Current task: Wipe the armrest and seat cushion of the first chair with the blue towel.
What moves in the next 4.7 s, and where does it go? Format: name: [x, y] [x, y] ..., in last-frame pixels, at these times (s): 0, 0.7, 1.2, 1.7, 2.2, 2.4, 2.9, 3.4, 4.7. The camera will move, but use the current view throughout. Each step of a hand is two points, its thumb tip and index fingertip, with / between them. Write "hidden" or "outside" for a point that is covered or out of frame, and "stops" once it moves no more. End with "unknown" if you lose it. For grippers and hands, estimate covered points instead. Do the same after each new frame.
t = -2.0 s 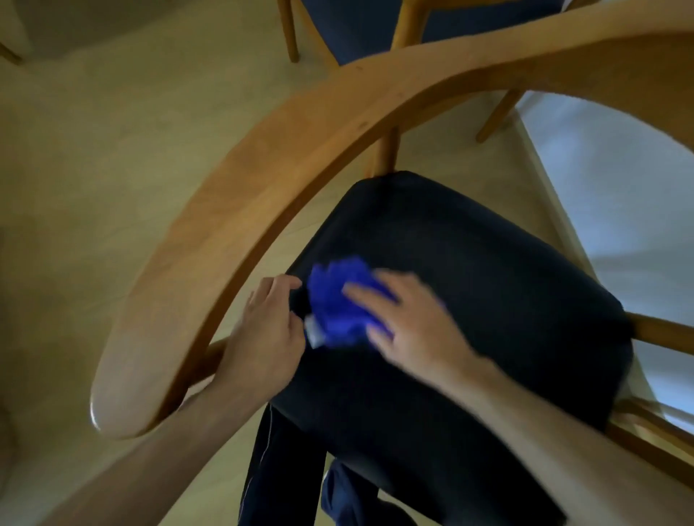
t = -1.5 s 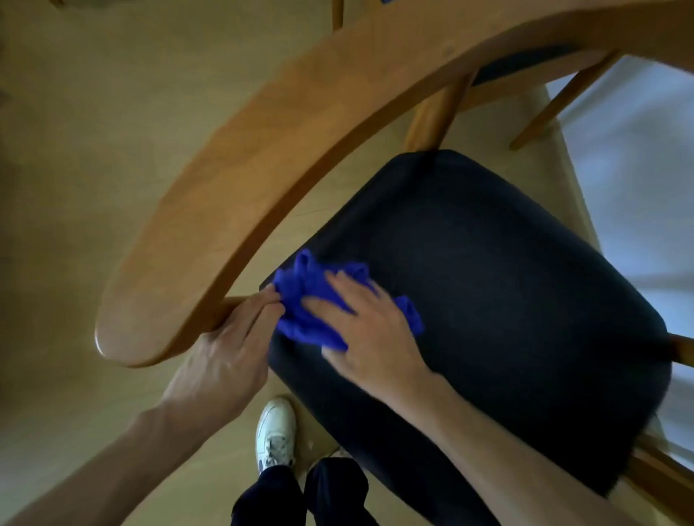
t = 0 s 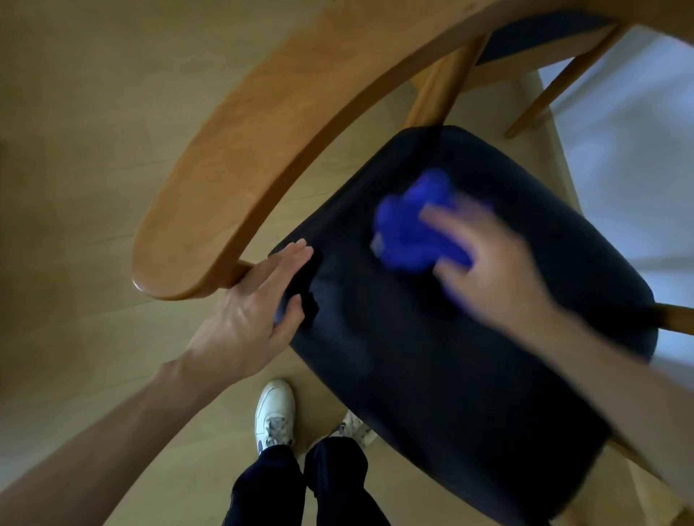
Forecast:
blue towel: [423, 226] [450, 224] [371, 338] [347, 406] [419, 424] [519, 213] [429, 363] [378, 435] [536, 292]
left hand: [302, 296]/[309, 250] [322, 298]/[333, 254] [282, 309]/[309, 270] [248, 336]/[281, 286] [331, 304]/[364, 257] [383, 279]/[406, 238] [375, 264]/[400, 220] [337, 305]/[374, 266] [445, 302]/[488, 254]
right hand: [441, 257]/[432, 210] [466, 259]/[460, 213] [364, 378]/[344, 334] [337, 440]/[313, 424] [421, 460]/[389, 456] [532, 243]/[527, 201] [433, 398]/[413, 351] [377, 476]/[352, 429] [550, 315]/[549, 273]

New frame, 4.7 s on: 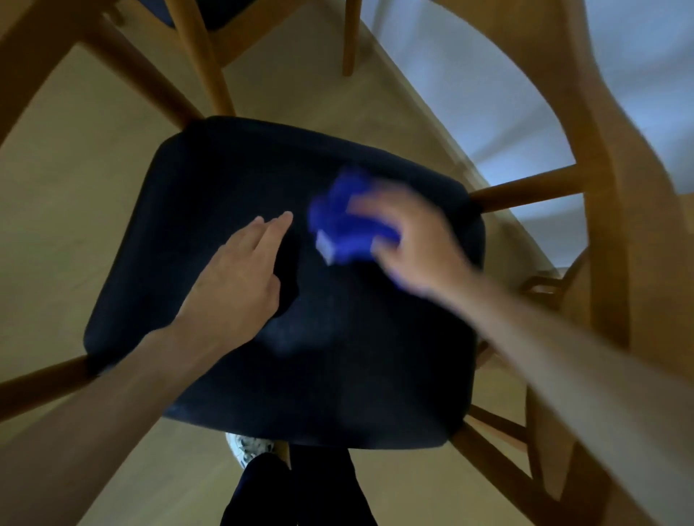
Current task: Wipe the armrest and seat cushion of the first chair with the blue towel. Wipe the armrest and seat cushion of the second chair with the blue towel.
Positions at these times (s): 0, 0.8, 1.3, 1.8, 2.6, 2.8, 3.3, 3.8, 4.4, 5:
blue towel: [356, 222] [307, 448] [437, 191] [459, 235] [348, 437] [332, 379] outside outside outside outside
left hand: [268, 272]/[282, 210] [246, 357]/[271, 298] [314, 317]/[334, 264] [328, 322]/[347, 271] [308, 382]/[312, 346] [315, 337]/[356, 349] outside outside [50, 22]/outside outside
right hand: [376, 239]/[358, 200] [307, 495]/[278, 457] [450, 201]/[437, 180] [457, 228]/[496, 207] [349, 442]/[369, 396] [285, 412]/[356, 315] unknown

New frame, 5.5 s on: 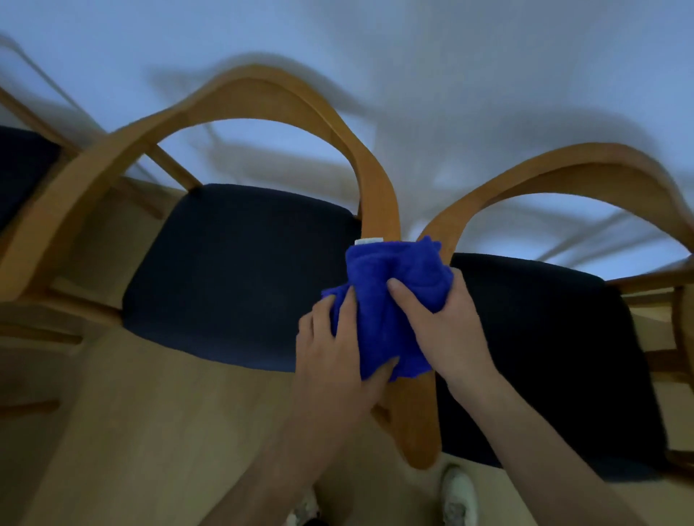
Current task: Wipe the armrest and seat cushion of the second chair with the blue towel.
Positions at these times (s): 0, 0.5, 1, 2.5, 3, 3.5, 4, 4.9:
blue towel: [390, 306] [358, 308] [304, 348] [261, 389] [321, 292] [282, 356] [252, 397] [279, 361]
left hand: [394, 349]/[351, 287] [363, 325]/[353, 323] [300, 379]/[304, 360] [237, 395]/[253, 351] [212, 360]/[224, 321] [219, 373]/[237, 351] [222, 354]/[237, 337] [251, 455]/[239, 424]
right hand: [391, 284]/[417, 270] [358, 292]/[384, 263] [299, 346]/[339, 309] [261, 364]/[330, 356] [288, 285]/[339, 253] [252, 347]/[316, 317] [212, 393]/[283, 360] [255, 349]/[321, 325]

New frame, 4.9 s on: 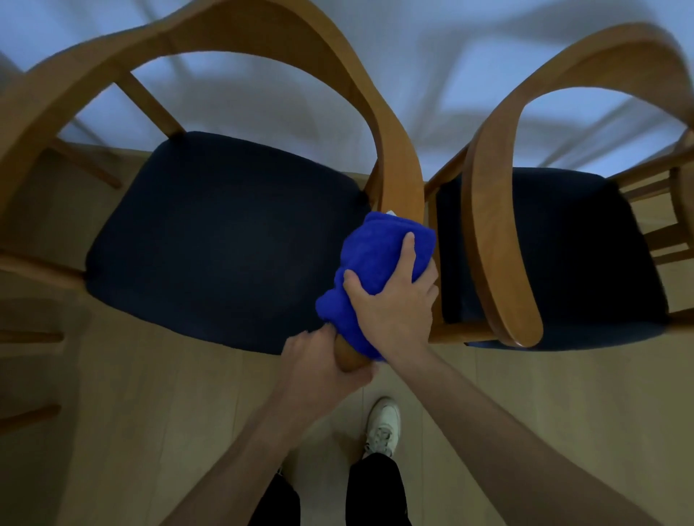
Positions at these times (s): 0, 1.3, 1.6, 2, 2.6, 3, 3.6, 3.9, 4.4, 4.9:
blue towel: [377, 277] [378, 235] [374, 202] [371, 254] [371, 232] [369, 210] [326, 134] [350, 174] [334, 152] [247, 111]
left hand: [381, 366]/[352, 344] [393, 342]/[360, 318] [393, 342]/[361, 320] [376, 438]/[342, 396] [404, 348]/[373, 330] [407, 353]/[372, 329] [406, 327]/[374, 307] [405, 254]/[385, 253] [365, 253]/[360, 232] [198, 237]/[193, 215]
right hand: [349, 269]/[415, 231] [350, 235]/[401, 184] [352, 212]/[386, 157] [348, 258]/[381, 198] [352, 235]/[381, 175] [354, 224]/[383, 163] [310, 143]/[310, 79] [337, 189]/[354, 123] [322, 169]/[326, 97] [225, 129]/[182, 76]

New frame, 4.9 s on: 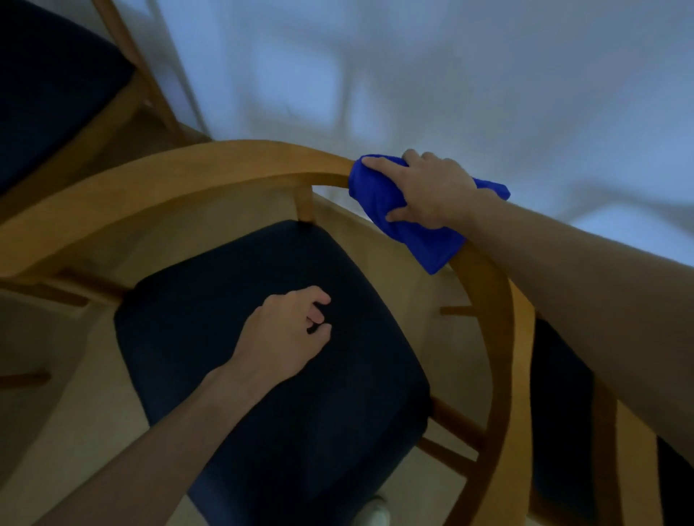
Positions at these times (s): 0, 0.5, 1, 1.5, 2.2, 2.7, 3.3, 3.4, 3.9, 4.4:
blue towel: [418, 208] [249, 175] [28, 227] [169, 185] outside [118, 197] [30, 237] [110, 201] [249, 165] [15, 232]
left hand: [331, 326]/[331, 297] [73, 245]/[39, 196] outside [160, 235]/[89, 131] outside [128, 236]/[63, 153] [80, 278]/outside [141, 240]/[71, 166] [240, 171]/[235, 134] [34, 283]/outside
right hand: [386, 214]/[370, 153] [226, 208]/[170, 139] [50, 303]/outside [210, 217]/[171, 122] [11, 315]/outside [151, 235]/[109, 153] [79, 263]/outside [143, 232]/[90, 147] [261, 195]/[260, 140] [53, 250]/outside

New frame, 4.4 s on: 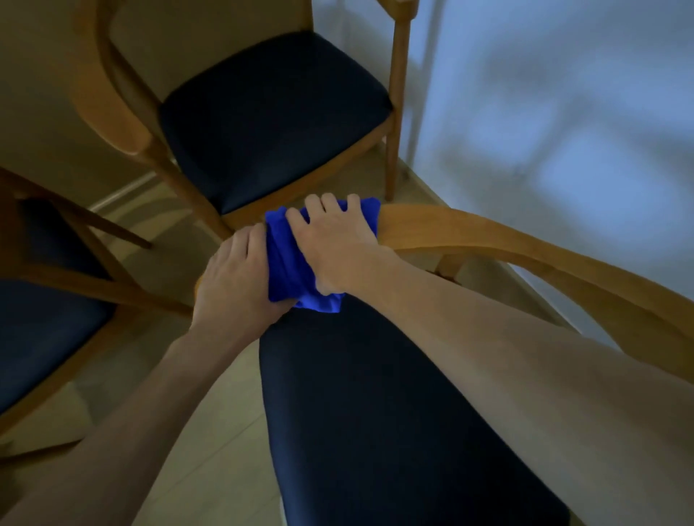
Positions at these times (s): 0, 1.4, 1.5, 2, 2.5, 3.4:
blue towel: [304, 256] [544, 270] [513, 256] outside outside outside
left hand: [301, 302]/[267, 226] [518, 278]/[532, 234] [489, 271]/[503, 224] outside outside outside
right hand: [318, 277]/[294, 206] [564, 273]/[578, 264] [537, 255]/[546, 244] outside outside outside

